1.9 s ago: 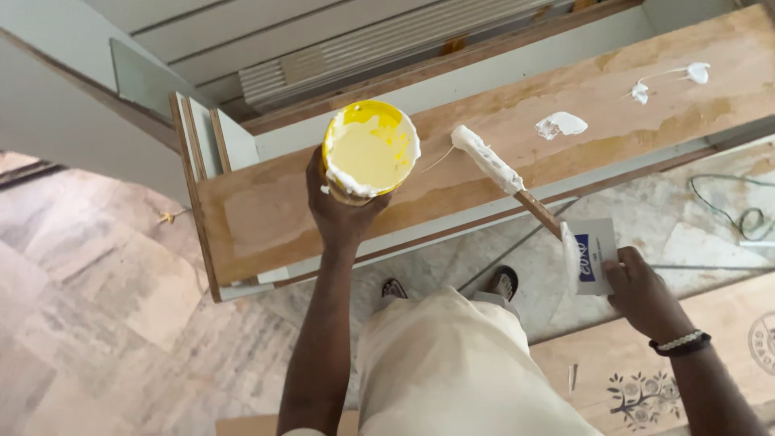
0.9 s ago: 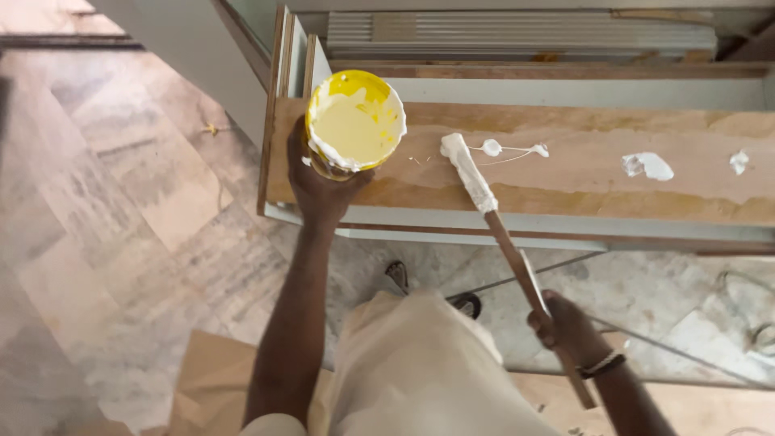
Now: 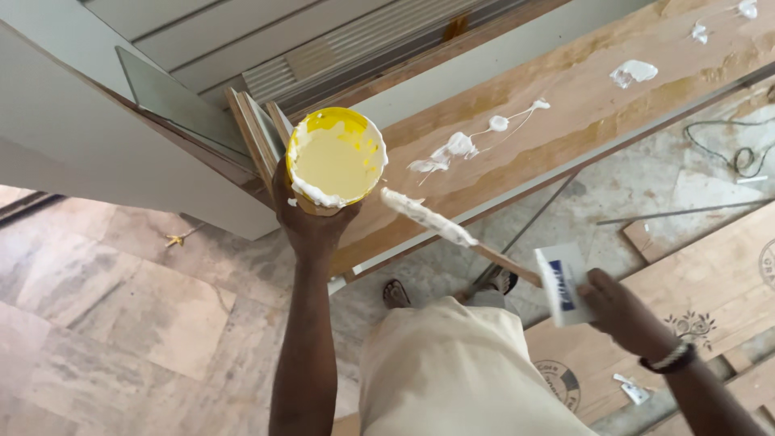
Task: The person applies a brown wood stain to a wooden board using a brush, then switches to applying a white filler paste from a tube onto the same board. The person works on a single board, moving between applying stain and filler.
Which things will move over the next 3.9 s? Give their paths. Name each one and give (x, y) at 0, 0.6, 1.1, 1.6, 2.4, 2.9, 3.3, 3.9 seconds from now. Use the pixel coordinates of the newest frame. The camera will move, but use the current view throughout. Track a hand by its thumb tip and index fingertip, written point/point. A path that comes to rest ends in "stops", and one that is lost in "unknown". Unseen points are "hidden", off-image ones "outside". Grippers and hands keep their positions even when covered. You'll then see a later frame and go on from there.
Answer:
yellow glue tub: (365, 174) (344, 186) (362, 198) (297, 182) (351, 166) (450, 128) (526, 110) (595, 84)
long wooden glue stick: (511, 266) (563, 223) (517, 246) (513, 257) (529, 235) (601, 206) (654, 185) (639, 219)
white spreader card with blue logo: (564, 285) (629, 245) (541, 250) (554, 283) (568, 269) (637, 240) (679, 213) (667, 236)
right hand: (581, 315)/(578, 291) (651, 244)/(650, 260) (554, 249)/(562, 264) (567, 281)/(565, 293) (589, 278)/(592, 272) (660, 248)/(664, 242) (698, 219)/(699, 213) (668, 243)/(656, 250)

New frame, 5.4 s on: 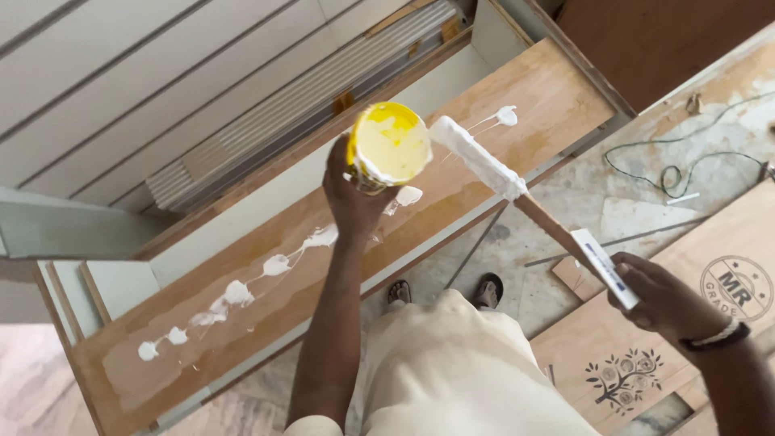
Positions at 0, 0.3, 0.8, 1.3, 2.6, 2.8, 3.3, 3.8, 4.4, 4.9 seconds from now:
yellow glue tub: (389, 147) (368, 149) (382, 151) (396, 145) (711, 354) (769, 434) outside outside outside outside
long wooden glue stick: (563, 239) (540, 223) (583, 208) (610, 216) outside outside outside outside outside hidden
white spreader card with blue logo: (604, 269) (570, 255) (605, 247) (629, 234) outside outside outside outside outside outside
left hand: (406, 181)/(346, 138) (396, 179)/(333, 143) (408, 183)/(346, 144) (422, 177)/(361, 135) (695, 382)/(742, 326) outside outside outside outside outside
right hand: (620, 264)/(599, 272) (592, 255)/(596, 248) (628, 251)/(637, 248) (630, 259)/(626, 269) outside outside outside outside outside outside

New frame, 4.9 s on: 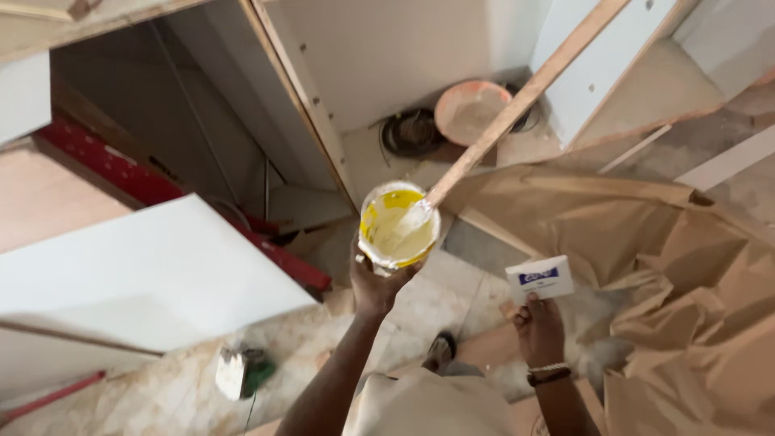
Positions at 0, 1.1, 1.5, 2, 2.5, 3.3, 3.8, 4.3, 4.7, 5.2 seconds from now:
yellow glue tub: (397, 229) outside outside outside hidden hidden hidden hidden hidden hidden
long wooden glue stick: (515, 109) outside outside hidden hidden hidden hidden hidden hidden hidden
white spreader card with blue logo: (539, 280) (571, 215) (587, 188) (626, 249) outside outside outside outside outside outside
left hand: (418, 262)/(377, 220) outside outside (522, 223)/(622, 174) (602, 424)/outside outside outside outside outside outside
right hand: (533, 296)/(534, 294) (557, 224)/(557, 224) (568, 198)/(571, 195) (602, 249)/(603, 245) outside outside outside outside outside outside

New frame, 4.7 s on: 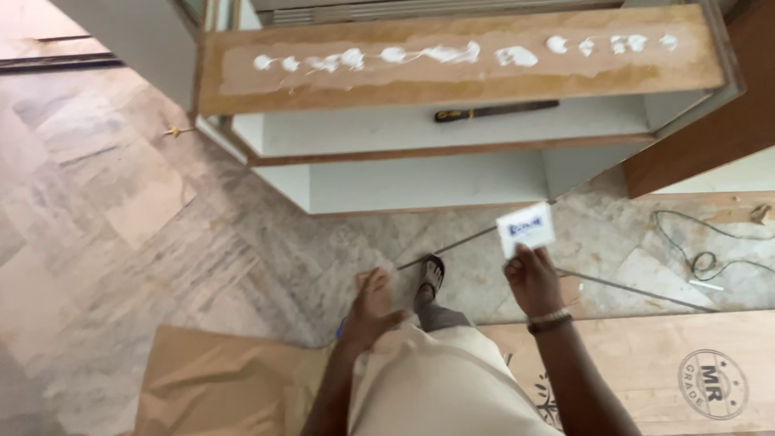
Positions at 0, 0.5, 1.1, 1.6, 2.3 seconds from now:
white spreader card with blue logo: (526, 229) (569, 83) (648, 17) (656, 20) (661, 26)
left hand: (406, 314)/(377, 270) (435, 185)/(420, 168) (531, 129)/(527, 124) (577, 126)/(561, 126) (583, 114)/(568, 121)
right hand: (523, 246)/(527, 246) (572, 92)/(569, 89) (676, 28)/(665, 13) (682, 24)/(669, 14) (677, 30)/(665, 22)

